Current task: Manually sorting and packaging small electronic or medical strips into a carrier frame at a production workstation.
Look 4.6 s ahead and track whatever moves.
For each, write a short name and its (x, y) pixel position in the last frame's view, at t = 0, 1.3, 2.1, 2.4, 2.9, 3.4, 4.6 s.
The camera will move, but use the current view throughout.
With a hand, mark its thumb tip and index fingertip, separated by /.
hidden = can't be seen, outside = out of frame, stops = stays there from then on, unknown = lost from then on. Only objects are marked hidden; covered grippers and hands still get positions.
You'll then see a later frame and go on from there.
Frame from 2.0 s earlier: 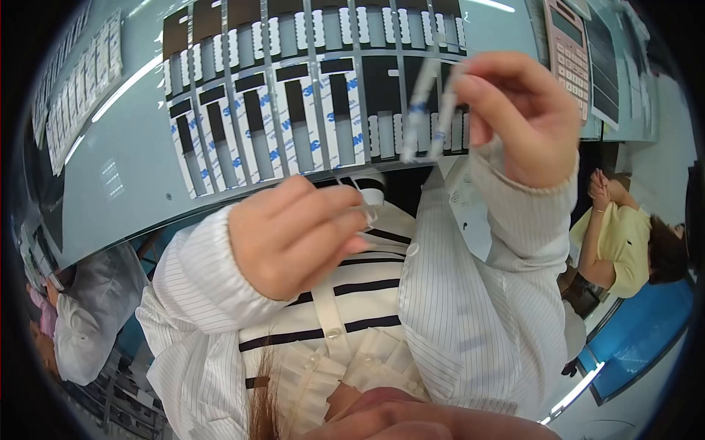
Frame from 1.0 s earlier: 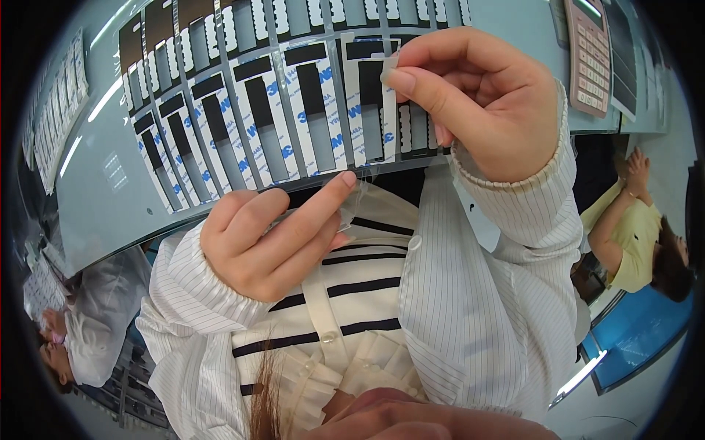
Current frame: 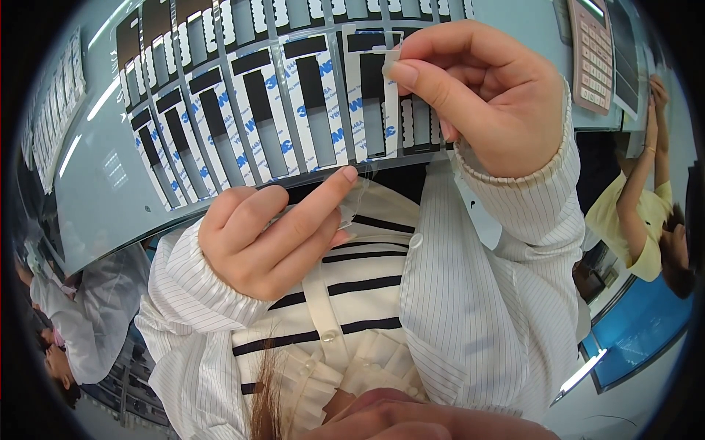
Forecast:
bunch of clear strip backing liners: (356, 200) (367, 197) (377, 199) (380, 201) (379, 192) (365, 197) (357, 189)
left hand: (333, 216)/(308, 209) (340, 212)/(318, 197) (342, 207)/(317, 209) (351, 202)/(325, 208) (340, 207)/(323, 218) (334, 209)/(305, 212) (323, 202)/(299, 206)
right hand: (404, 76)/(401, 58) (406, 76)/(401, 66) (406, 80)/(402, 58) (413, 79)/(408, 57) (409, 78)/(403, 58) (410, 80)/(403, 60) (417, 142)/(414, 72)

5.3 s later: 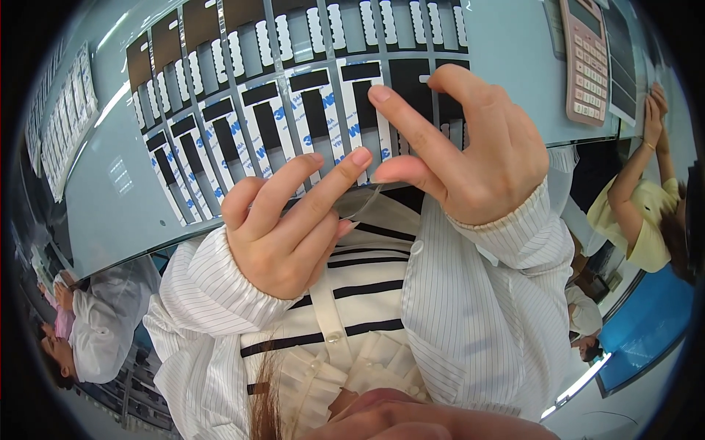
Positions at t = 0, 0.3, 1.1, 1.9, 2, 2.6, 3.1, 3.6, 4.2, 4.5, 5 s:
white and blue adhesive frame strip: hidden hidden hidden hidden hidden (358, 280) (350, 254) (348, 250) (478, 120) (417, 118) (409, 118)
bunch of clear strip backing liners: (363, 206) (362, 205) (363, 201) (361, 230) (347, 246) (321, 272) (311, 249) (325, 241) (363, 227) (382, 213) (377, 215)
left hand: (324, 223)/(309, 219) (326, 219)/(311, 217) (327, 220)/(319, 208) (349, 256)/(323, 246) (342, 274)/(322, 258) (341, 296)/(338, 277) (329, 275)/(324, 251) (302, 233)/(306, 223) (342, 233)/(334, 218) (366, 231)/(349, 217) (364, 230)/(343, 215)
right hand: (382, 167)/(386, 95) (380, 153)/(387, 75) (355, 166)/(354, 72) (389, 236)/(381, 197) (382, 254)/(366, 238) (343, 265)/(336, 259) (378, 261)/(364, 245) (398, 236)/(392, 232) (517, 124)/(514, 98) (442, 104)/(436, 82) (437, 106)/(432, 86)

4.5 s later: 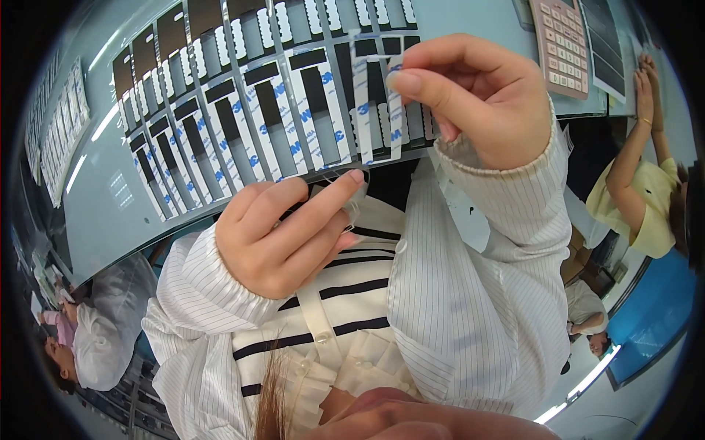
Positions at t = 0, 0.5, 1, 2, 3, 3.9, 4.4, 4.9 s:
left hand: (339, 223)/(320, 209) (338, 223)/(315, 208) (327, 223)/(320, 209) (338, 226)/(309, 221) (344, 220)/(323, 198) (345, 218)/(325, 218) (356, 222)/(326, 221) (345, 214)/(308, 221)
right hand: (401, 84)/(394, 64) (399, 88)/(392, 69) (399, 86)/(396, 69) (389, 81)/(384, 73) (396, 84)/(391, 78) (400, 91)/(398, 71) (408, 81)/(406, 65) (400, 78)/(396, 66)

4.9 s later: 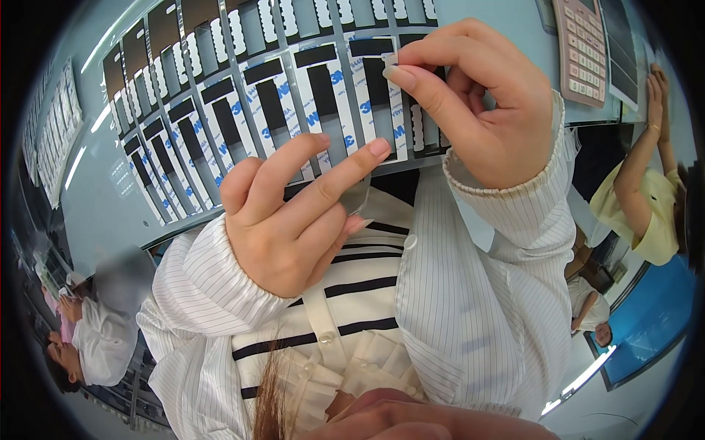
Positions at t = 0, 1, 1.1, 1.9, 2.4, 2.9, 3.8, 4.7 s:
left hand: (345, 216)/(308, 224) (345, 212)/(311, 215) (346, 211)/(314, 215) (348, 212)/(316, 211) (333, 217)/(314, 211) (334, 217)/(309, 216) (341, 214)/(314, 206) (345, 213)/(317, 205)
right hand: (406, 77)/(402, 63) (396, 128)/(409, 55) (383, 182)/(380, 87) (390, 141)/(358, 42) (415, 221)/(397, 108) (397, 206)/(397, 99) (375, 177)/(386, 61) (376, 163)/(386, 45)

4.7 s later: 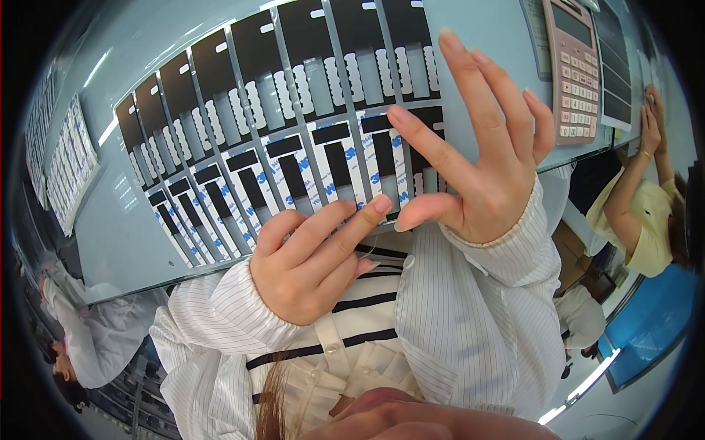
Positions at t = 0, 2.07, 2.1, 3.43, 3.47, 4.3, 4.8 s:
white and blue adhesive frame strip: hidden (349, 284) (349, 284) (424, 161) (422, 160) (420, 158) (416, 158)
bunch of clear strip backing liners: (367, 247) (336, 283) (336, 283) (404, 244) stops
left hand: (360, 258)/(336, 251) (354, 326)/(316, 296) (353, 323)/(317, 295) (382, 258)/(365, 255) (382, 258)/(364, 254) (385, 258)/(363, 255) (383, 258)/(357, 259)
right hand: (391, 229)/(400, 111) (371, 294)/(365, 281) (372, 294)/(368, 283) (454, 144)/(451, 129) (449, 139)/(442, 128) (444, 140)/(439, 134) (439, 137)/(436, 129)

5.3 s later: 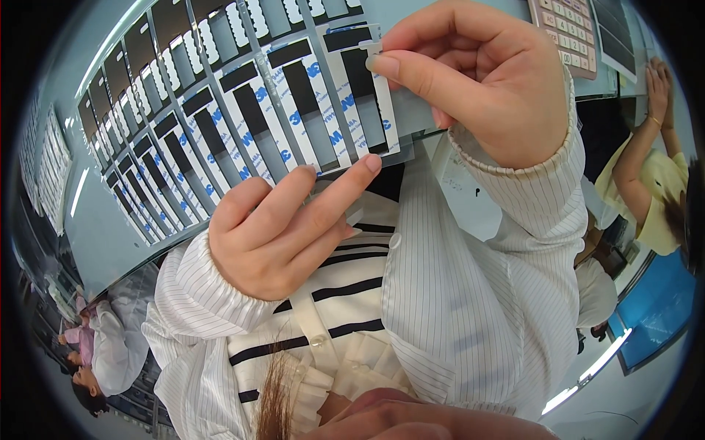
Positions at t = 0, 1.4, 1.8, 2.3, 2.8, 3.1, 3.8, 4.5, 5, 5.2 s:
white and blue adhesive frame strip: (362, 93) (368, 93) (373, 94) (375, 91) stops
left hand: (341, 215)/(318, 208) (362, 213)/(329, 222) (348, 216)/(331, 225) (355, 222)/(332, 231) (355, 229)/(335, 232) (353, 230)/(332, 232) (357, 224)/(345, 218) (360, 222)/(354, 215) stops
right hand: (390, 63)/(390, 57) (409, 65)/(408, 49) (413, 64)/(417, 52) (406, 70)/(407, 53) (398, 73)/(402, 51) (399, 64)/(400, 43) (418, 206)/(407, 121) (401, 188)/(395, 99) (386, 173)/(394, 55) (376, 168)/(393, 52)

